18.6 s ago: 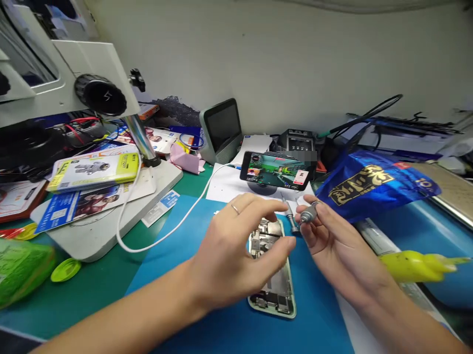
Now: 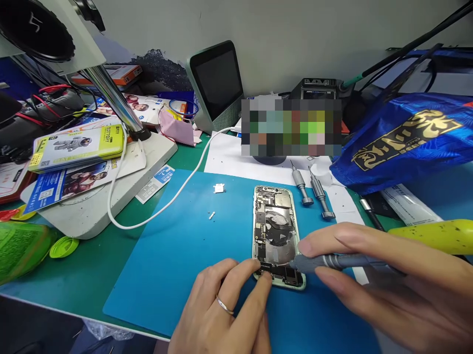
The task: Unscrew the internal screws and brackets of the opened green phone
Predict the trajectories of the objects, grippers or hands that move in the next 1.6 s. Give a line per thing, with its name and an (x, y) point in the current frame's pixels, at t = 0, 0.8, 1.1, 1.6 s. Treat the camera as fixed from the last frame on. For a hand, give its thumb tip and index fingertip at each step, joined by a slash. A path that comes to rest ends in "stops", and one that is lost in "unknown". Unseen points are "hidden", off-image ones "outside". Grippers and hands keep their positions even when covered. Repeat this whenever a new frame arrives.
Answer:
grey precision screwdriver: (347, 261) (371, 261) (346, 268) (337, 270)
left hand: (251, 290)/(270, 273) (259, 307)/(279, 270) (260, 302)/(279, 271) (260, 300)/(278, 271)
right hand: (318, 262)/(324, 222) (347, 259)/(351, 213) (331, 277)/(321, 245) (323, 275)/(316, 245)

